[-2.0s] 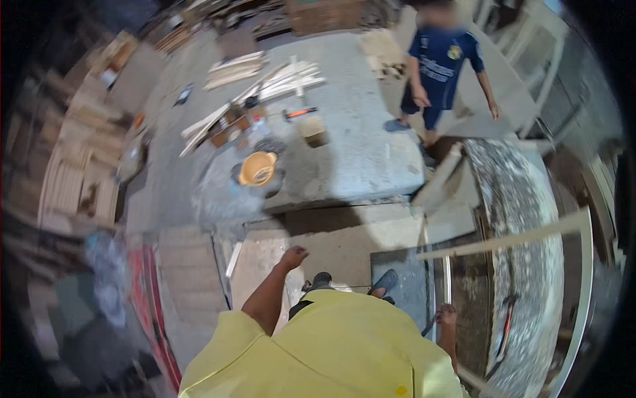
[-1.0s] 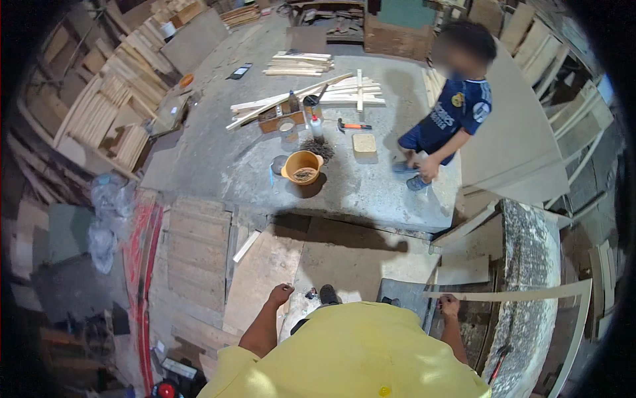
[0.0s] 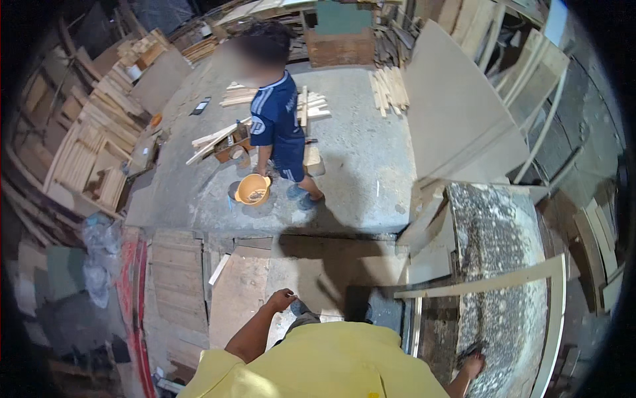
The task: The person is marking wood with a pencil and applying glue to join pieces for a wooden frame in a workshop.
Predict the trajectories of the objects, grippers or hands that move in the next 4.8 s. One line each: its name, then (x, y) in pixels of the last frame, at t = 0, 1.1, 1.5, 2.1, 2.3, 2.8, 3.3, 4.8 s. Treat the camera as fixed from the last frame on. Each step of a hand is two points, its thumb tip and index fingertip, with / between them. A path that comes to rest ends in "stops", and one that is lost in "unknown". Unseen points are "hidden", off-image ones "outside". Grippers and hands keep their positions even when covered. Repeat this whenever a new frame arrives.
red-handled claw hammer: (469, 355) (359, 296) (316, 267) (233, 246) (223, 244) (225, 262) (234, 260) (239, 221)
left hand: (296, 297)/(291, 293) (206, 312)/(207, 316) (205, 303)/(206, 305) (183, 286)/(186, 288) (173, 274)/(176, 276) (172, 273)/(174, 276) (172, 255)/(173, 257) (145, 201)/(152, 204)
right hand: (474, 355)/(477, 357) (366, 300)/(378, 298) (319, 273)/(328, 278) (239, 255)/(249, 258) (228, 254)/(238, 256) (231, 271)/(238, 277) (237, 270)/(242, 276) (239, 230)/(249, 233)

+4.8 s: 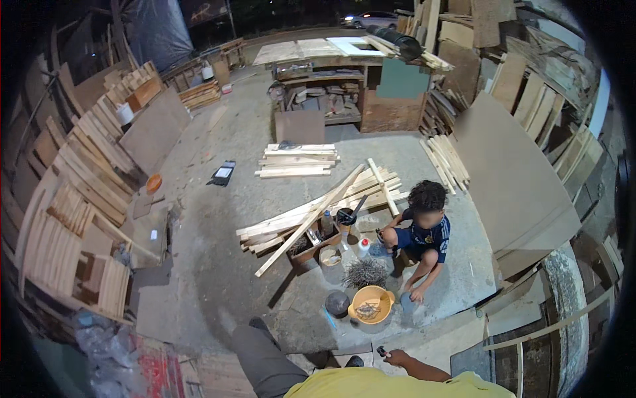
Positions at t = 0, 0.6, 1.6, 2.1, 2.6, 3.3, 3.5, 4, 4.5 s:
red-handled claw hammer: (386, 354) (397, 362) (376, 372) (322, 330) (305, 318) (304, 305) (304, 310) stops
long plain wooden strip: (311, 218) (311, 218) (311, 218) (308, 208) (302, 201) (297, 204) stops
left hand: (221, 364)/(224, 359) (224, 349)/(220, 347) (237, 309)/(226, 300) (267, 270)/(262, 258) (246, 240)/(243, 232) (312, 217)/(311, 211) stops
right hand: (380, 362)/(386, 359) (389, 369)/(399, 370) (365, 365)/(367, 363) (323, 337)/(327, 337) (300, 321)/(305, 322) (305, 305)/(310, 302) (341, 286)/(344, 286) (392, 215)/(400, 210) (384, 214)/(389, 214)

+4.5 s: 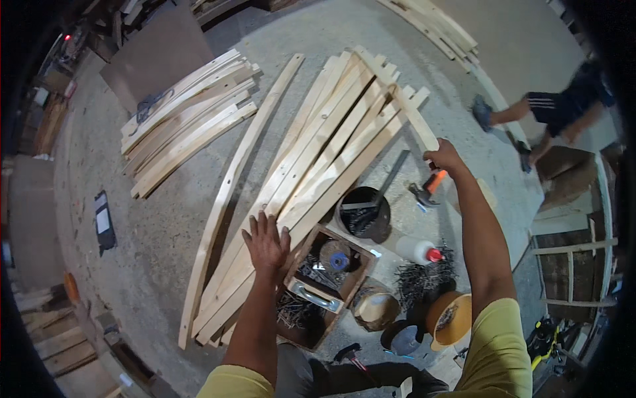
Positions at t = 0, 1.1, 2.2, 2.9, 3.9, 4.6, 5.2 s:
short grooved wooden strip: (399, 98) outside outside outside outside outside outside
left hand: (285, 230)/(272, 217) outside outside outside outside outside outside
right hand: (423, 158)/(427, 152) outside outside outside outside outside outside

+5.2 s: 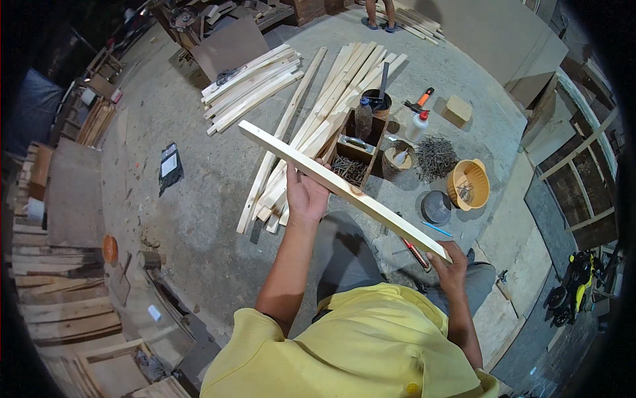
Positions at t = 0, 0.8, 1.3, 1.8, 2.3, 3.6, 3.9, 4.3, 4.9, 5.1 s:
short grooved wooden strip: (348, 191) (373, 126) (374, 125) (371, 131) (373, 131) (378, 156) (430, 179) (432, 212) (426, 213) (425, 211)
left hand: (288, 161)/(308, 160) (388, 183)/(365, 133) (395, 183)/(367, 132) (398, 191)/(366, 139) (399, 191)/(368, 142) (398, 201)/(382, 160) (378, 221)/(379, 203) (406, 263)/(412, 241) (410, 277)/(423, 246) (411, 272)/(422, 241)
right hand: (430, 257)/(437, 245) (418, 249)/(402, 255) (417, 248)/(397, 258) (406, 252)/(391, 258) (409, 250)/(395, 256) (394, 265)/(395, 253) (420, 248)/(422, 246) (431, 240)/(421, 249) (429, 231)/(413, 241) (429, 227)/(413, 237)

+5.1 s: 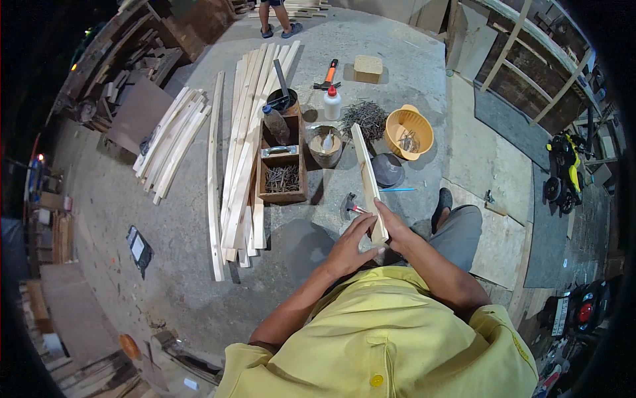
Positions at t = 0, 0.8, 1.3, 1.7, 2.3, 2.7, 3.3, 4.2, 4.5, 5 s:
short grooved wooden strip: (369, 183) (370, 179) (364, 160) (369, 148) (363, 168) stops
long grooved wooden strip: hidden hidden outside outside outside outside outside outside outside (180, 170)
left hand: (378, 251)/(374, 217) (372, 244)/(372, 222) (361, 229)/(360, 211) (342, 206)/(338, 189) (312, 222)/(307, 210) (314, 241)/(306, 230) (314, 238)/(306, 231) (310, 241)/(303, 234) (263, 166)/(253, 156) (157, 166)/(170, 153)
right hand: (376, 200)/(366, 216) (381, 208)/(367, 214) (371, 218)/(375, 212) (376, 206)/(386, 198) (375, 140)/(382, 125) (366, 50)/(371, 33) (346, 14)/(358, 1) (333, 4)/outside (281, 8)/outside (325, 147)/(324, 144)

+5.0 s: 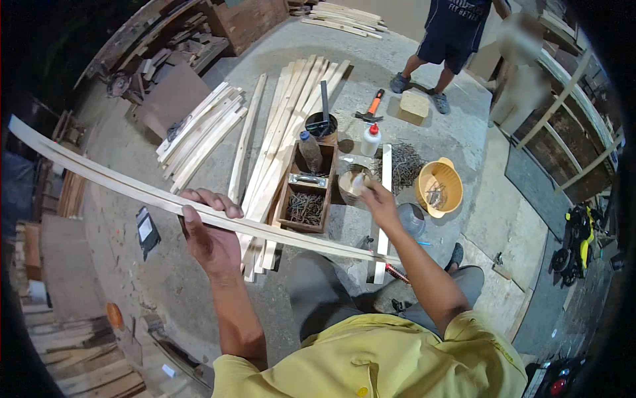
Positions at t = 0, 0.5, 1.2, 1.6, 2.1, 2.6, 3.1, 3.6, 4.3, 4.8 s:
short grooved wooden strip: (385, 214) (386, 213) (482, 219) (445, 256) (439, 258) (457, 249) (542, 255) (547, 187) (383, 148) (370, 178)
long grooved wooden strip: (204, 213) (159, 233) (190, 226) (153, 229) (105, 204) (106, 217) (121, 180) (119, 295) (90, 194) (151, 251)
left hand: (181, 219)/(196, 202) (177, 251)/(215, 237) (197, 248)/(233, 239) (212, 251)/(245, 240) (221, 250)/(254, 236) (179, 211)/(167, 200) unknown
right hand: (353, 199)/(353, 193) (382, 237)/(392, 229) (430, 237)/(437, 222) (432, 270)/(442, 247) (418, 281)/(432, 248) (438, 270)/(450, 239) (532, 266)/(545, 237) (456, 260)/(488, 218) (351, 233)/(361, 218) (386, 268)/(398, 237)

